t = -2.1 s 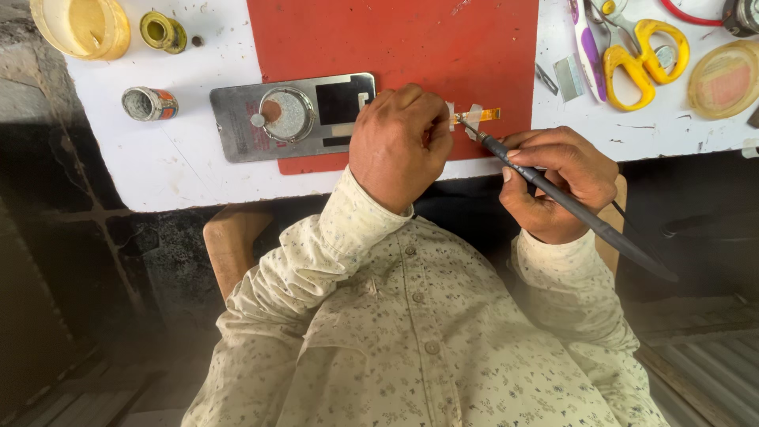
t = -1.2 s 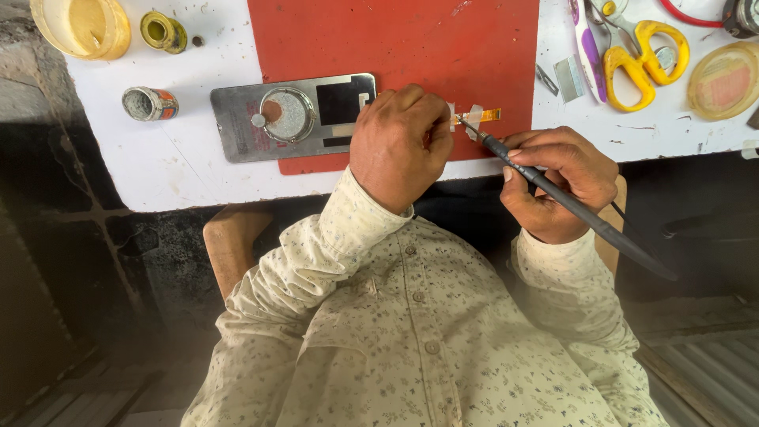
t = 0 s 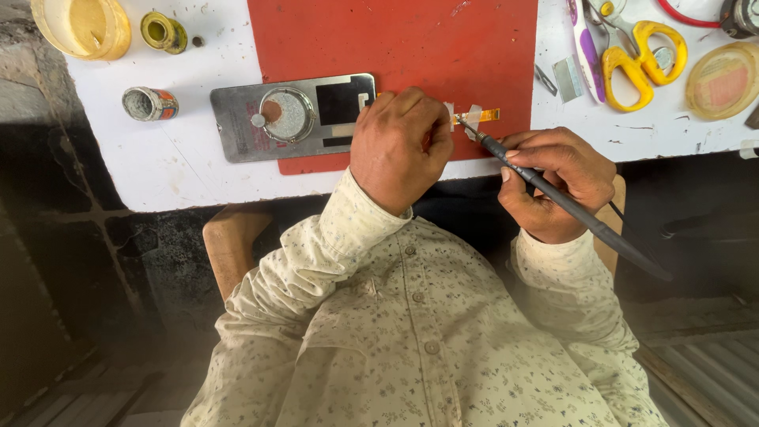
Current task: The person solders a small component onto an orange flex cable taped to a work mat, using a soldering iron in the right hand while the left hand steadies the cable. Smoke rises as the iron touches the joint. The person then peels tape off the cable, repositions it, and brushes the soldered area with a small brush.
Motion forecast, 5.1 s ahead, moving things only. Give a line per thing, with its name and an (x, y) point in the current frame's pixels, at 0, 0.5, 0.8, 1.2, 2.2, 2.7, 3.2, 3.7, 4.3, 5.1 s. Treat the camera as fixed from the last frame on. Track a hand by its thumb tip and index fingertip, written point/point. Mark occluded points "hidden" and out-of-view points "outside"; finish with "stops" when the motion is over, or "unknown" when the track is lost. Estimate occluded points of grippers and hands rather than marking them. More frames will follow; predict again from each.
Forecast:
black soldering iron: (555, 196) (557, 195) (557, 195) (557, 194) (555, 195) (555, 195) (555, 195) (565, 189) (584, 191) (617, 144)
right hand: (502, 161)/(516, 152) (505, 164)/(519, 152) (504, 162)/(519, 151) (503, 160)/(519, 151) (503, 159)/(516, 151) (503, 162)/(516, 151) (505, 161)/(516, 150) (513, 153)/(532, 145) (533, 155)/(556, 149) (596, 125)/(604, 118)

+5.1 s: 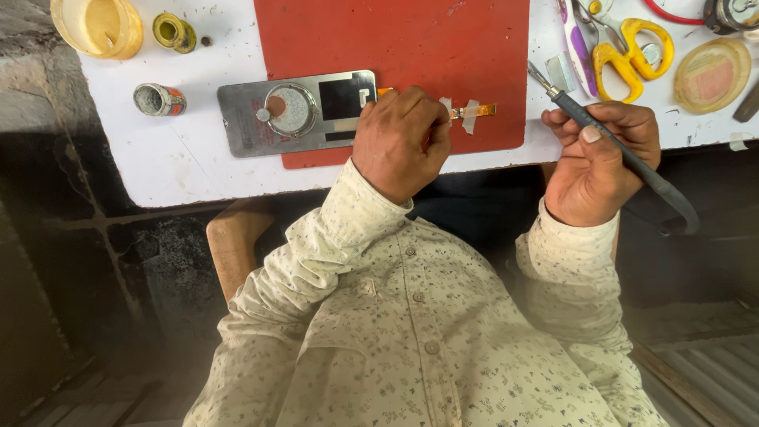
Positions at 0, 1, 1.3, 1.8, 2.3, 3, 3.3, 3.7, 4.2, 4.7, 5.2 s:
black soldering iron: (611, 142) (565, 183) (562, 183) (561, 184) (564, 182) (581, 175) (587, 163) (602, 135) (597, 126) (567, 79) (544, 131)
small narrow metal blade: (537, 76) (537, 76) (537, 76) (537, 76) (537, 76) (537, 76) (537, 76) (537, 76) (537, 76) (533, 66) (505, 87)
left hand: (439, 127)/(439, 126) (435, 128)/(433, 129) (436, 129)/(435, 128) (435, 129)/(434, 130) (436, 130)/(435, 129) (426, 133)/(426, 130) (425, 133)/(425, 128) (435, 111)/(432, 111) stops
right hand: (590, 124)/(597, 117) (511, 153)/(525, 144) (507, 155)/(519, 144) (504, 153)/(517, 145) (508, 148)/(524, 140) (533, 146)/(552, 138) (554, 141)/(567, 129) (590, 124)/(598, 115) (567, 111)/(570, 94) (542, 81)/(545, 71) (502, 119)/(525, 120)

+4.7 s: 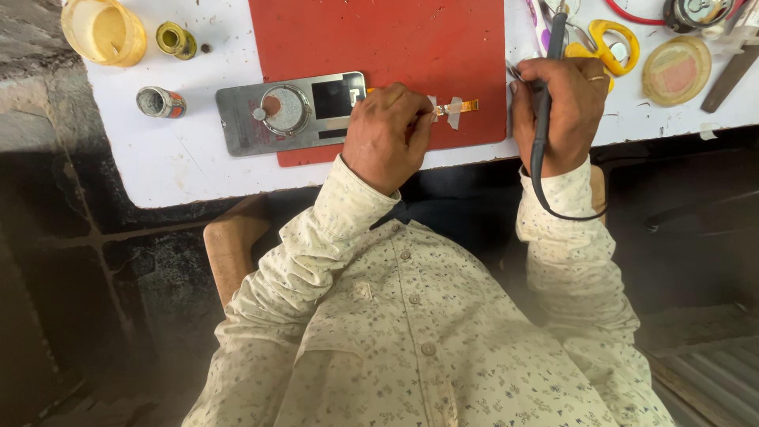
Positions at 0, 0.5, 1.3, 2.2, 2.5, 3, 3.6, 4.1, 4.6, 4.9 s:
black soldering iron: (548, 85) (529, 133) (484, 140) (478, 135) (477, 135) (476, 135) (562, 131) (549, 147) (512, 157) (504, 160)
small narrow metal blade: (514, 71) (489, 91) (448, 122) hidden hidden hidden hidden hidden (543, 73) (543, 73)
thin solder wire: hidden hidden hidden hidden hidden hidden (434, 110) (453, 124) (454, 161) (454, 165)
left hand: (428, 113)/(425, 114) (428, 117)/(426, 118) (434, 114)/(431, 109) (442, 121)/(435, 114) (444, 108)/(437, 103) (441, 108)/(434, 102) (425, 114)/(420, 108) (434, 132)/(438, 123) (440, 164)/(448, 158) (441, 169)/(440, 161)
right hand: (525, 88)/(527, 78) (489, 123)/(510, 123) (458, 132)/(466, 129) (452, 138)/(462, 130) (453, 138)/(463, 131) (453, 139)/(462, 132) (524, 95)/(544, 99) (472, 150)/(526, 137) (450, 167)/(492, 168) (457, 165)/(489, 165)

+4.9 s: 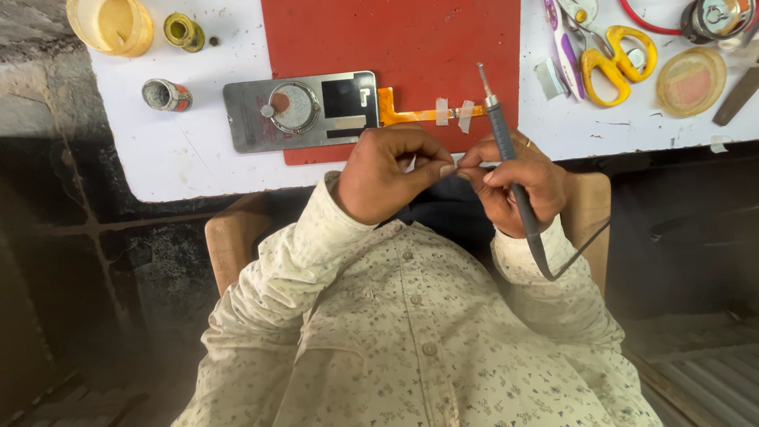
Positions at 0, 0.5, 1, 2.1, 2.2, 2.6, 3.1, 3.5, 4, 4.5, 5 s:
black soldering iron: (510, 164) (579, 150) (547, 174) (544, 189) (543, 189) (541, 189) (540, 188) (540, 188) (538, 188) (551, 186) (549, 186)
thin solder wire: (459, 167) (444, 119) (440, 122) hidden hidden hidden hidden hidden hidden hidden hidden
left hand: (446, 170)/(445, 162) (438, 122)/(434, 121) (433, 125)/(432, 124) stops
right hand: (462, 167)/(495, 168) (572, 168)/(557, 143) (532, 165)/(532, 136) (497, 163)/(506, 145) (495, 163)/(505, 145) (494, 165)/(504, 144) (492, 163)/(501, 144) (493, 162)/(502, 143) (493, 162)/(501, 144) (500, 157)/(512, 144) (498, 159)/(509, 144)

